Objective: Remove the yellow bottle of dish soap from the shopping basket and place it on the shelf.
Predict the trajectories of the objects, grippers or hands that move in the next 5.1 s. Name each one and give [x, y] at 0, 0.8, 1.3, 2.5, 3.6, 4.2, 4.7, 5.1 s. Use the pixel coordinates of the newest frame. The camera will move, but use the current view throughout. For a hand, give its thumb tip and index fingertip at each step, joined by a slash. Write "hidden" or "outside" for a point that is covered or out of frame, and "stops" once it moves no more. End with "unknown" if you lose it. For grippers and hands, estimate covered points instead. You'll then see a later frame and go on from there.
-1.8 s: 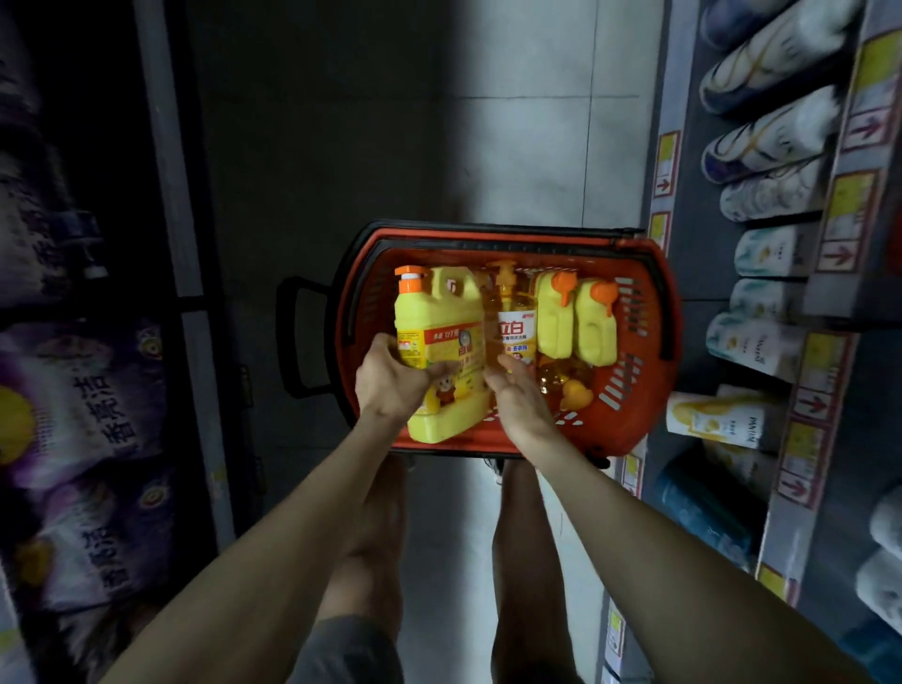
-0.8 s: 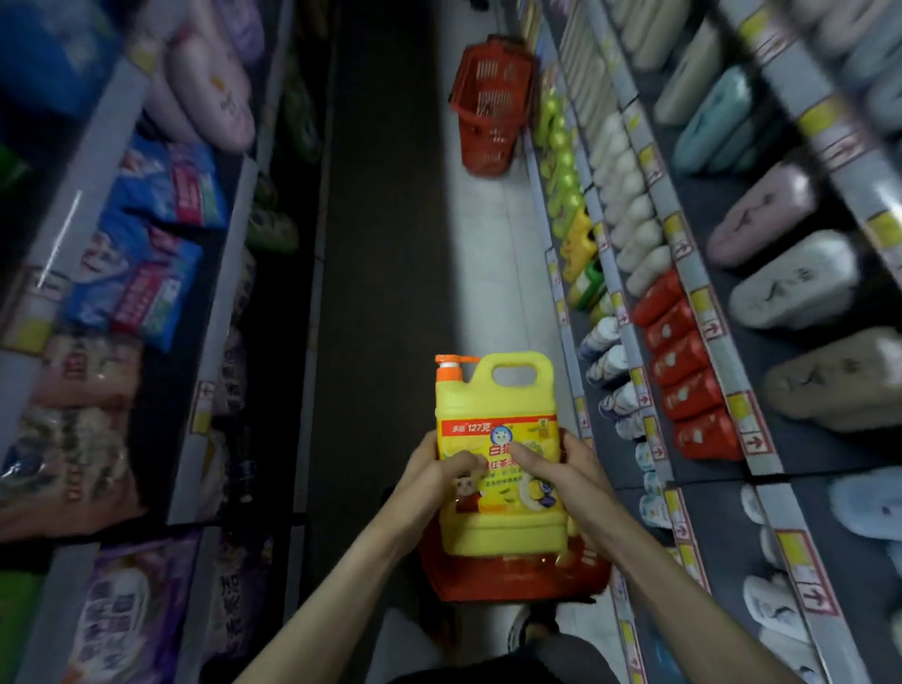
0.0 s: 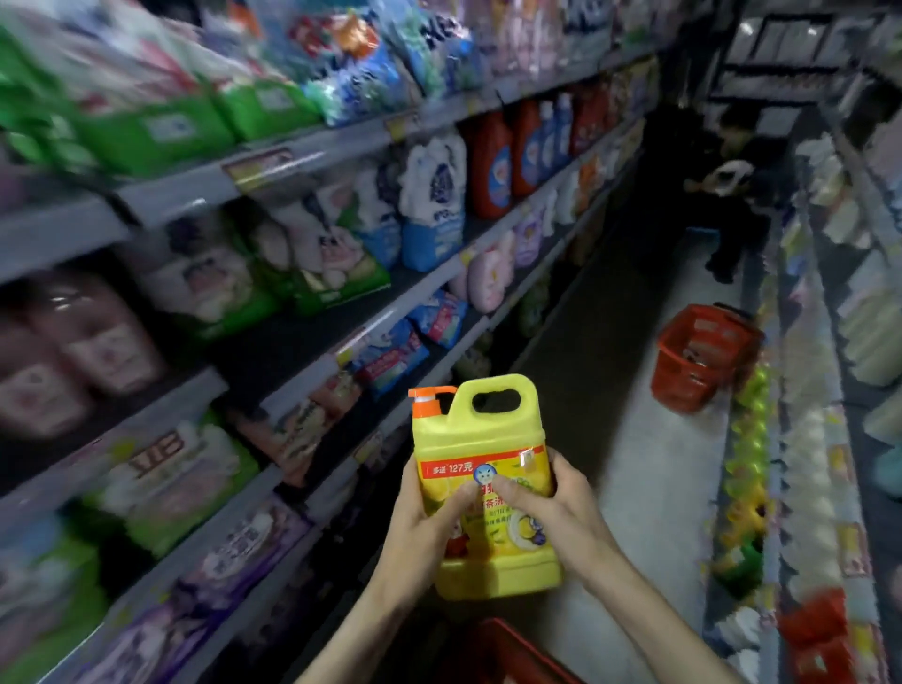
yellow dish soap jug: [485, 491] outside hidden hidden hidden hidden hidden hidden

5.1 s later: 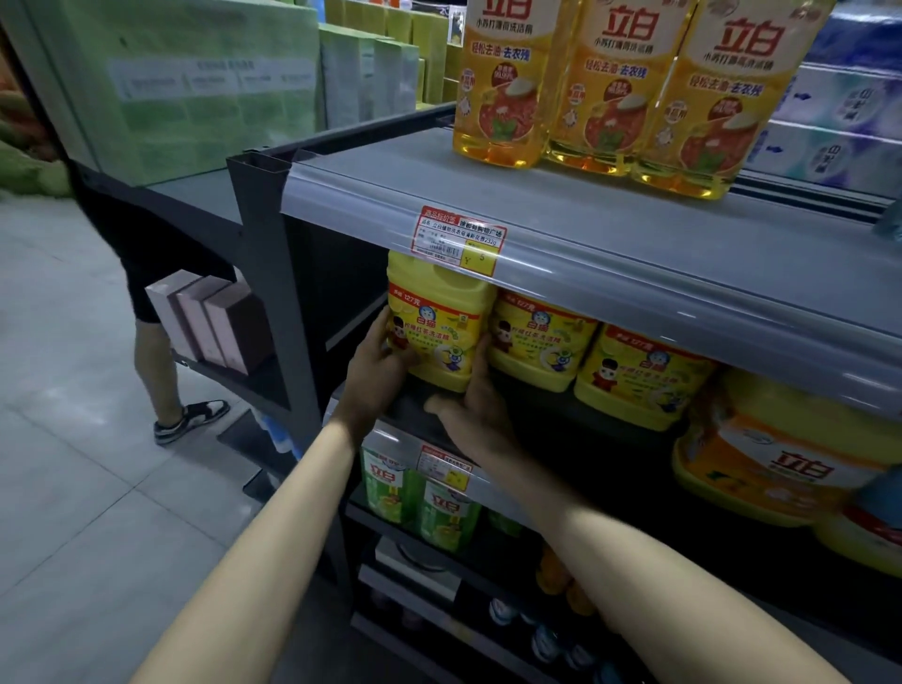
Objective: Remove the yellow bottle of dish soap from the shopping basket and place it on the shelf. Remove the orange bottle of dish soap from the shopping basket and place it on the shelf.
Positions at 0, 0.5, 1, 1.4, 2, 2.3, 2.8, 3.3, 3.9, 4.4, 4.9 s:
yellow dish soap jug: [438, 319] [430, 315] [424, 320] [408, 327] [408, 327] hidden hidden hidden hidden hidden hidden
left hand: [419, 352]/[405, 302] [413, 355]/[397, 295] [434, 382]/[421, 334] [507, 453]/[505, 416] outside outside unknown
right hand: [423, 401]/[485, 329] [428, 401]/[466, 329] [456, 401]/[467, 358] [544, 460]/[544, 434] outside outside unknown

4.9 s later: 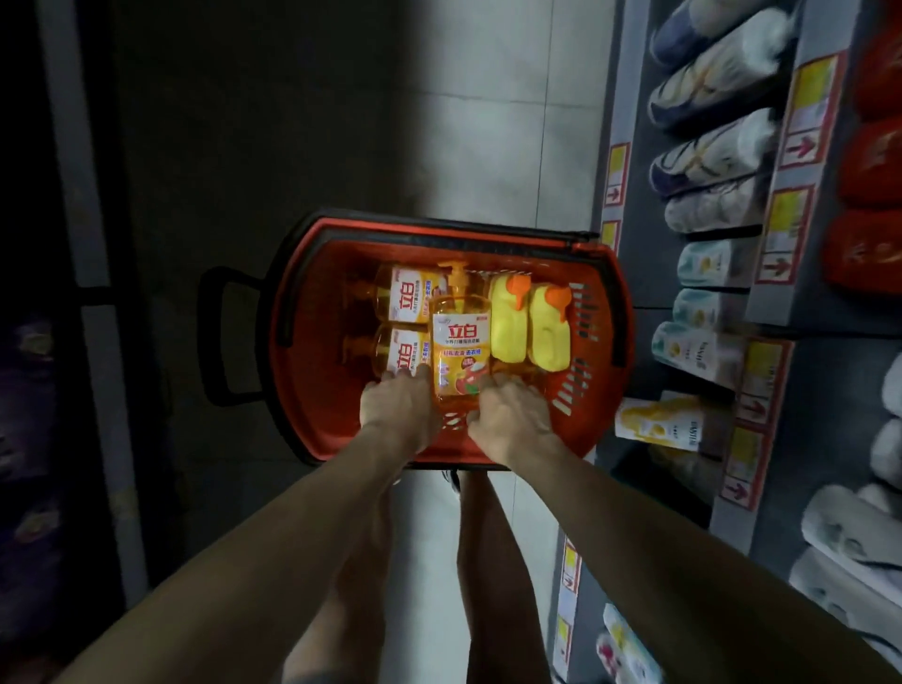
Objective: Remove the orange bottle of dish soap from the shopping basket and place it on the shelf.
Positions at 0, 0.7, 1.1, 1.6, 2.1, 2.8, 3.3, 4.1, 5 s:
orange dish soap pump bottle: [459, 347] [461, 338] [460, 341] [454, 356] [423, 412] hidden hidden hidden hidden
left hand: [432, 402]/[421, 375] [466, 343]/[448, 342] [459, 329]/[448, 347] [448, 349]/[447, 355] [398, 418]/[384, 407] unknown
right hand: [468, 411]/[478, 383] [448, 363]/[469, 351] [451, 362]/[461, 362] [458, 355]/[461, 353] [433, 430]/[433, 378] unknown

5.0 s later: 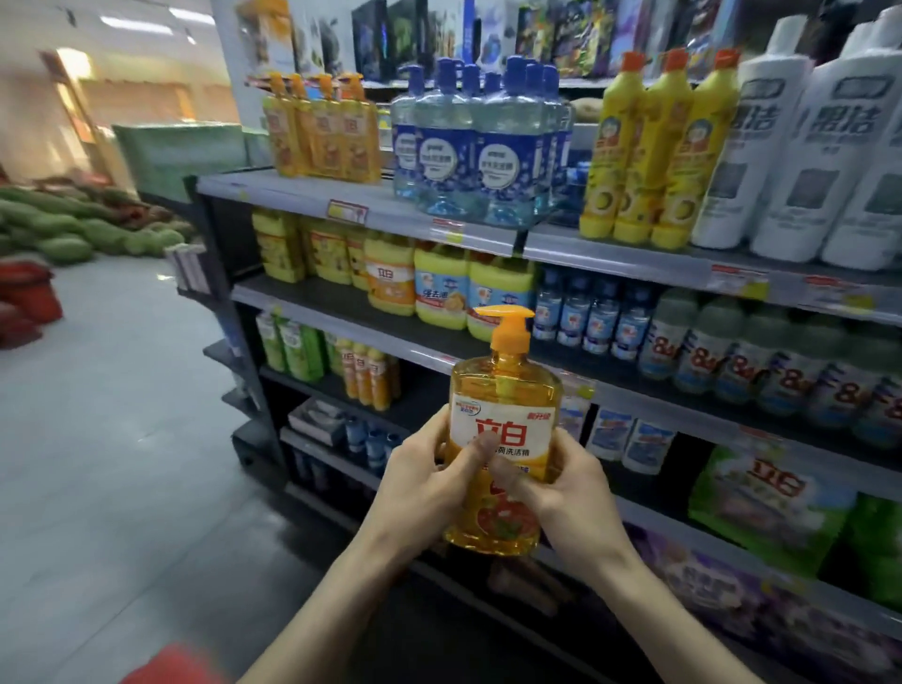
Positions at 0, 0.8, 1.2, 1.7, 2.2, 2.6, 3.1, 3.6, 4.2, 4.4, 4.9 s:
orange dish soap pump bottle: [500, 451] [321, 249] [213, 163] [215, 102] [277, 121] [292, 131] [287, 129] [280, 127] stops
left hand: [496, 430]/[497, 410] [313, 233]/[315, 229] [203, 148]/[212, 144] [204, 98]/[214, 86] [270, 102]/[279, 103] [292, 113]/[303, 117] [294, 147]/[298, 128] [291, 162]/[301, 155] stops
right hand: [490, 461]/[507, 421] [317, 257]/[331, 243] [210, 171]/[233, 157] [218, 124]/[240, 98] [280, 136]/[298, 116] [299, 141]/[314, 130] [301, 149]/[322, 135] [308, 151]/[323, 145] [307, 150]/[323, 147] [306, 151]/[322, 149] [306, 154]/[323, 156]

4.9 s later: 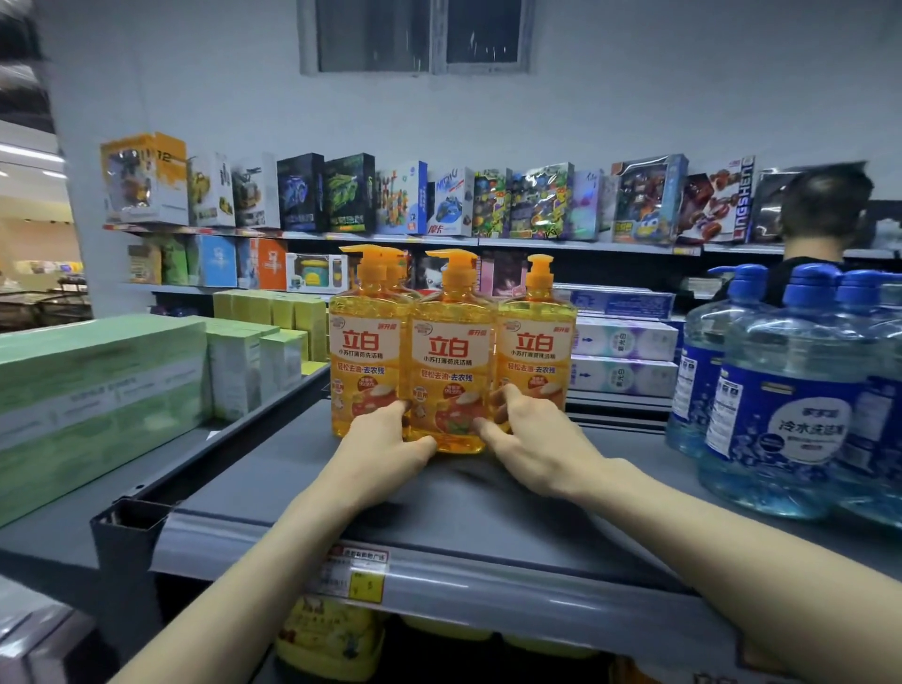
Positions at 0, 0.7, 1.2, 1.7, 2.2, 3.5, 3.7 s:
orange dish soap pump bottle: [450, 369] [552, 397] hidden hidden hidden hidden hidden
left hand: [434, 435]/[426, 417] [831, 551]/[761, 481] outside unknown
right hand: [473, 416]/[489, 408] outside/[889, 500] unknown

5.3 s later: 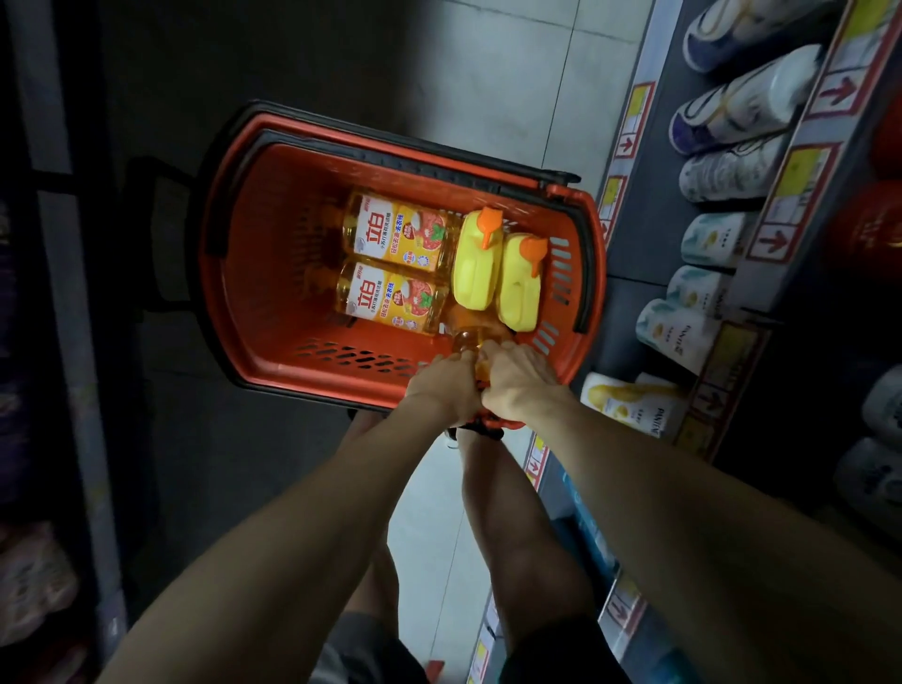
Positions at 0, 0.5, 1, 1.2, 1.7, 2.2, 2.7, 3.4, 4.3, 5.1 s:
orange dish soap pump bottle: [478, 350] [481, 378] [395, 538] hidden hidden hidden hidden hidden hidden hidden
left hand: [483, 388]/[471, 359] [471, 443]/[469, 408] [382, 602]/[418, 474] unknown

